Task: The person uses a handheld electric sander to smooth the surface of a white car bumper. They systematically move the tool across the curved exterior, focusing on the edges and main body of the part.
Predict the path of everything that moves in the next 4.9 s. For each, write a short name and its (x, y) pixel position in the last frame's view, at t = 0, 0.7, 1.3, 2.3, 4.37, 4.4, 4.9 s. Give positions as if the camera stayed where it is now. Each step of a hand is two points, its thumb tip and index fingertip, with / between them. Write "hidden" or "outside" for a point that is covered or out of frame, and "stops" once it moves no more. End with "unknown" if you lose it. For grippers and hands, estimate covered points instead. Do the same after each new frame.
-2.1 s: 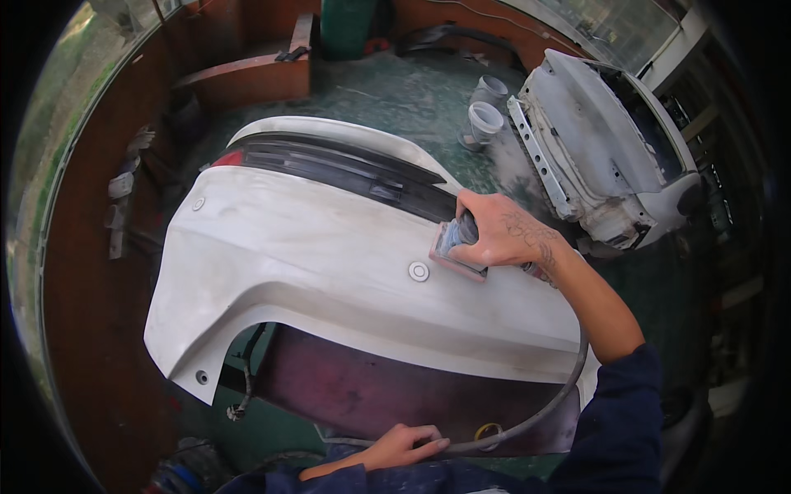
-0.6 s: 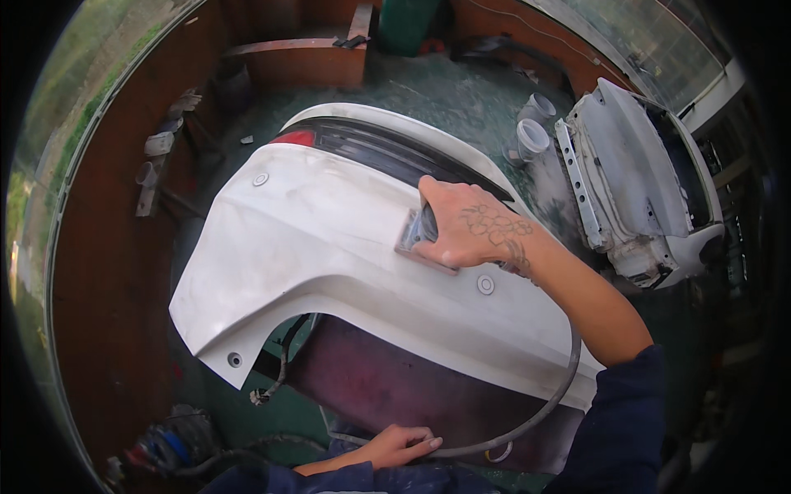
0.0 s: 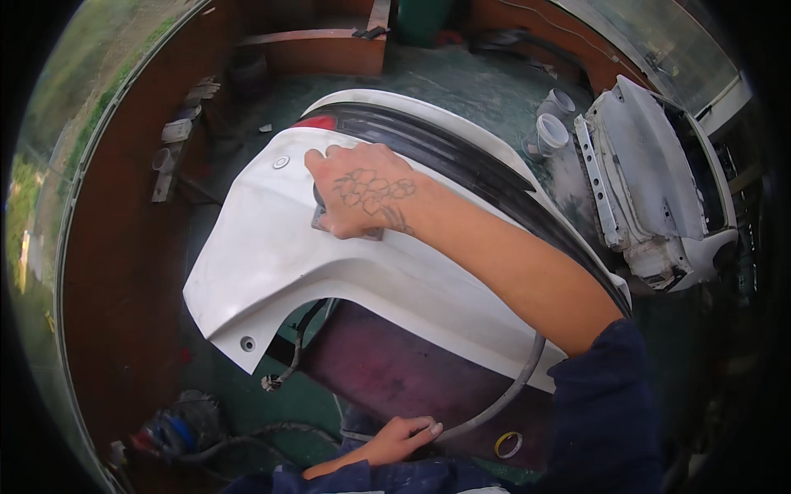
blue-grey handheld sander: (321, 210) (498, 316) (380, 251) (363, 246) (566, 348) (569, 353) (434, 307)
grey sander hose: (497, 408) (555, 459) (519, 431) (512, 422) (419, 449) (417, 448) (304, 423)
left hand: (437, 428)/(430, 438) (490, 478)/(472, 483) (463, 463)/(461, 465) (462, 454)/(459, 458) (353, 440)/(335, 437) (352, 437)/(333, 433) (247, 418)/(226, 432)
right hand: (336, 220)/(333, 177) (512, 327)/(512, 296) (391, 258)/(386, 222) (393, 251)/(365, 214) (554, 342)/(578, 349) (563, 348)/(584, 357) (408, 304)/(448, 316)

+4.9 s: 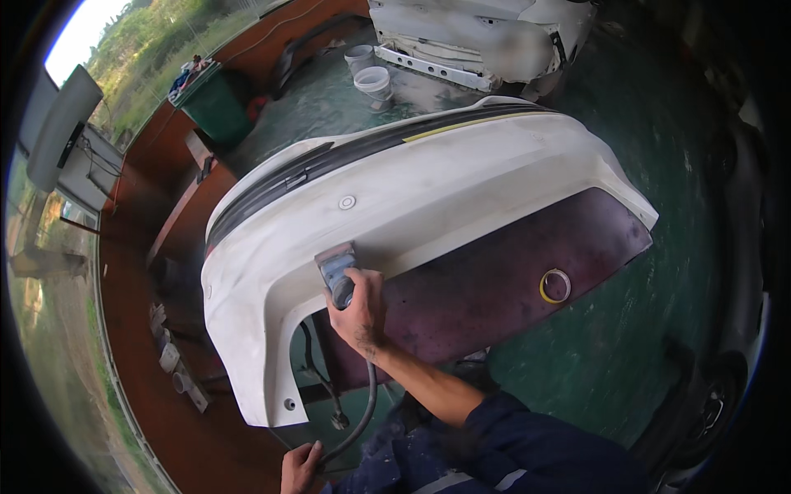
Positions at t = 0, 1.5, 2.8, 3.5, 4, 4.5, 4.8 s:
blue-grey handheld sander: (339, 274) (502, 206) (448, 230) (476, 235) (364, 291) (458, 248) (448, 258)
grey sander hose: (362, 425) (371, 339) (294, 343) (474, 410) (442, 435) (526, 395) (555, 364)
left hand: (318, 451)/(321, 476) (301, 399)/(310, 419) (246, 383)/(257, 406) (373, 411)/(369, 440) (346, 440)/(349, 465) (442, 404)/(430, 425) (493, 396)/(486, 407)
right hand: (328, 290)/(347, 269) (506, 195)/(520, 211) (436, 226)/(463, 240) (471, 248)/(490, 221) (370, 307)/(372, 276) (465, 261)/(466, 229) (462, 271)/(448, 242)

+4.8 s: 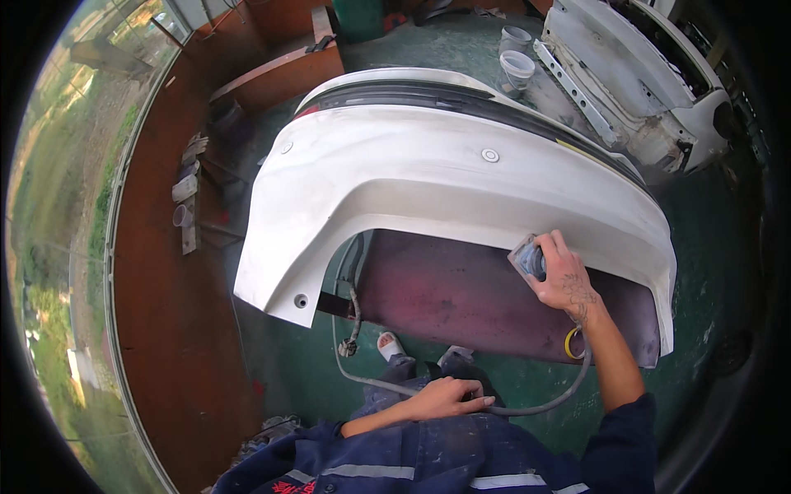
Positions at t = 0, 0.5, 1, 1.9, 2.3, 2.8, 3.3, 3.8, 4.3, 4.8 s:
blue-grey handheld sander: (530, 259) (376, 236) (375, 241) (373, 245) (375, 245) (322, 273) (340, 249) (343, 250) (343, 249) (327, 266)
grey sander hose: (552, 404) (490, 366) (479, 368) (462, 371) (373, 401) (289, 382) (279, 326) (279, 336) (281, 341) (304, 391)
left hand: (491, 400)/(472, 406) (441, 378)/(429, 392) (439, 383)/(432, 391) (387, 355)/(387, 346) (263, 310)/(281, 310) (232, 305)/(249, 299) (230, 304)/(247, 305) (232, 309)/(257, 314) (234, 306)/(258, 319) (239, 305)/(260, 315)
right hand: (533, 278)/(539, 247) (394, 247)/(377, 219) (378, 261)/(367, 251) (377, 266)/(367, 259) (366, 259)/(392, 233) (314, 284)/(341, 261) (327, 258)/(359, 253) (341, 253)/(364, 252) (348, 248)/(366, 248) (327, 264)/(348, 259)

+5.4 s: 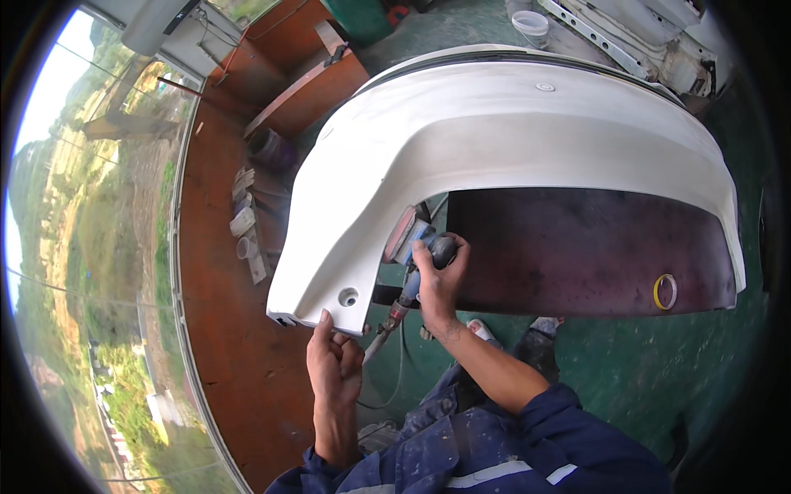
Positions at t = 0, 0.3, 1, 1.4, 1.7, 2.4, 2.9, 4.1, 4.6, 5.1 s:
blue-grey handheld sander: (418, 242) (417, 244) (413, 268) (413, 271) (416, 286) (423, 288) (419, 286) (399, 281) (401, 318) (394, 320)
grey sander hose: (371, 351) (367, 339) (392, 393) (384, 398) (411, 409) (420, 398) (401, 396) (464, 387) (456, 388) (450, 391)
left hand: (318, 315)/(348, 321) (320, 317)/(349, 321) (327, 321)/(354, 321) (327, 320)/(356, 322) (322, 323)/(354, 324) (341, 323)/(369, 318) (331, 319)/(365, 322) (371, 318)/(410, 318) (373, 322)/(407, 318) (370, 325)/(397, 324)
right hand: (415, 245)/(438, 239) (412, 250)/(439, 242) (428, 261)/(423, 255) (430, 268)/(412, 265) (421, 284)/(432, 270) (423, 299)/(440, 267) (418, 298)/(440, 267) (404, 295)/(402, 262) (418, 338)/(402, 303) (407, 337)/(393, 307)

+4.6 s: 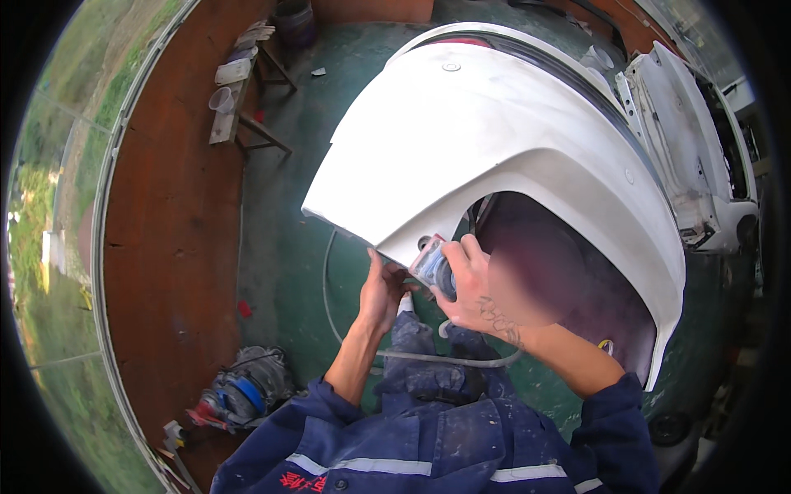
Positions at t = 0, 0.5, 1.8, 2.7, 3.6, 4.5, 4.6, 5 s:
blue-grey handheld sander: (434, 266) (428, 264) (377, 205) (383, 236) (390, 220) (420, 228) (418, 227) (372, 231)
grey sander hose: (470, 362) (465, 364) (474, 351) (446, 339) (474, 344) (469, 342) (468, 343) (450, 335)
left hand: (366, 250)/(406, 263) (362, 253)/(395, 266) (375, 254)/(410, 259) (396, 253)/(418, 243) (389, 251)/(418, 257) (389, 245)/(422, 253) (388, 246)/(422, 253) (393, 249)/(412, 239)
right hand: (439, 294)/(447, 250) (430, 288)/(438, 250) (394, 219)/(389, 184) (401, 266)/(379, 248) (398, 237)/(388, 199) (443, 262)/(415, 229) (442, 262)/(413, 229) (388, 261)/(367, 242)

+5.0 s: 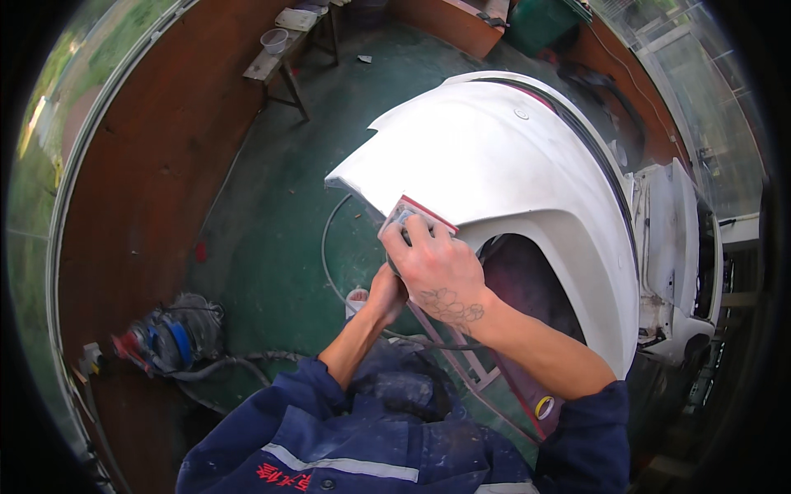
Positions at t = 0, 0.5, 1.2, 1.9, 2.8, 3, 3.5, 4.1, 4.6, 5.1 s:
blue-grey handheld sander: (412, 225) (393, 192) (386, 210) (440, 226) (420, 227) (431, 222) (429, 230) (439, 245) (352, 201) (401, 214)
grey sander hose: (451, 346) (455, 357) (464, 361) (477, 346) (484, 341) (488, 336) (501, 331) (512, 339) (486, 318) (495, 360)
left hand: (403, 250)/(421, 247) (397, 248)/(423, 259) (404, 250)/(423, 256) (410, 248)/(432, 258) (422, 248)/(435, 250) (416, 247)/(435, 257) (416, 245)/(438, 253) (417, 249)/(439, 260) (415, 251)/(438, 262) (401, 250)/(426, 256)
right hand: (413, 258)/(404, 233) (399, 212)/(410, 174) (393, 228)/(399, 188) (459, 254)/(442, 223) (421, 267)/(409, 254) (442, 258)/(426, 247) (431, 271)/(416, 261) (466, 262)/(434, 239) (371, 207)/(353, 181) (412, 229)/(412, 192)

